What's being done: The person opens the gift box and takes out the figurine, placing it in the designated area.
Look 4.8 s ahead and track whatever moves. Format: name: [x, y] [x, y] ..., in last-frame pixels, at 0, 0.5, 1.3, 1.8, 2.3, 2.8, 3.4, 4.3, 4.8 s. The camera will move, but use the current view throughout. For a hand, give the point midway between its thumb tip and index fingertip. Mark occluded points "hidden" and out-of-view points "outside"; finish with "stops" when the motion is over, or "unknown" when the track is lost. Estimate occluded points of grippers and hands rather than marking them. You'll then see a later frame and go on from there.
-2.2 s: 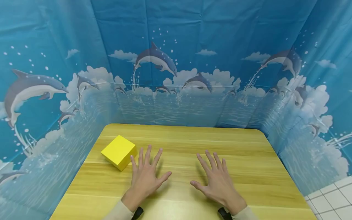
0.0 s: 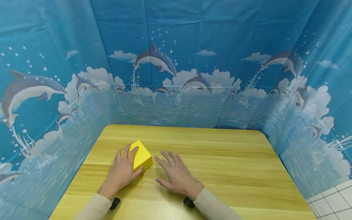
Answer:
yellow gift box lid: [140, 153] [149, 162] [161, 169] [167, 171] [176, 171] [185, 171] stops
yellow gift box base: [145, 164] [152, 172] [161, 180] [166, 184] [174, 185] [181, 185] [182, 178] stops
left hand: [146, 157] [157, 164] [167, 170] [171, 171] [180, 172] [188, 172] [189, 172] [181, 169] [182, 170]
right hand: [161, 167] [157, 165] [168, 173] [175, 175] [185, 175] [193, 175] [194, 172] [198, 170] [198, 170]

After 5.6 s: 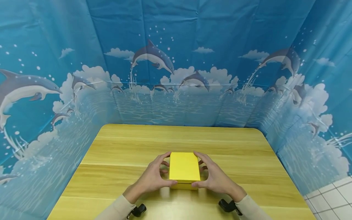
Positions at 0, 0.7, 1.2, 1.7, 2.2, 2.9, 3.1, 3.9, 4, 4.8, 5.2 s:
yellow gift box lid: [184, 166] [175, 157] [165, 154] [155, 152] [144, 150] [138, 148] [139, 150] [140, 153] stops
left hand: [180, 166] [170, 159] [161, 151] [152, 148] [142, 145] [136, 150] [135, 154] [140, 158] [142, 158] [167, 166] [173, 169]
right hand: [197, 167] [188, 153] [180, 149] [171, 147] [161, 145] [153, 154] [152, 158] [152, 163] [153, 162] [164, 164] [169, 166]

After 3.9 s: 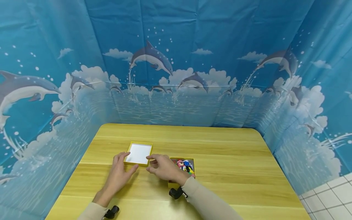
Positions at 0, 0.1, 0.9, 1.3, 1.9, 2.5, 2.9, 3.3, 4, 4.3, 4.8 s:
left hand: [139, 159] [141, 158] [165, 167] [172, 169] [180, 171] [184, 171] stops
right hand: [151, 164] [152, 163] [163, 165] [168, 167] [177, 172] [182, 177] [182, 178] [183, 178] [184, 178] [183, 177] [183, 175]

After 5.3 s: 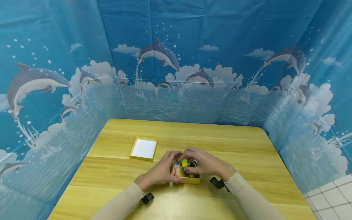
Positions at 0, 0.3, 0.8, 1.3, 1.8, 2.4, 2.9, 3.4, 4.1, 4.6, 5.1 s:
yellow and black figurine: [186, 163] [187, 162] [189, 159] [193, 154] [198, 151] [202, 148] [207, 148] [207, 147] [208, 151] [207, 152] [207, 148]
right hand: [187, 165] [189, 165] [191, 161] [195, 158] [200, 153] [206, 148] [210, 147] [209, 148] [210, 149] [209, 153] [210, 148]

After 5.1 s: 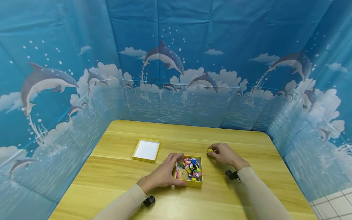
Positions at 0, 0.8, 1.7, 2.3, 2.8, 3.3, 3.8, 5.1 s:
pink figurine: [196, 175] [196, 175] [196, 174] [196, 171] [197, 166] [200, 161] [206, 157] [220, 151]
right hand: [213, 152] [213, 150] [200, 174] [200, 172] [200, 165] [202, 161] [209, 157] [223, 152]

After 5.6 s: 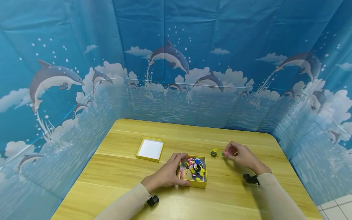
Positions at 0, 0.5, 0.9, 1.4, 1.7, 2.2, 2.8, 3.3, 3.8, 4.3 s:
right hand: [230, 154] [230, 154] [229, 155] [229, 155] [229, 154] [229, 153] [227, 150] [216, 155] [197, 165] [196, 167]

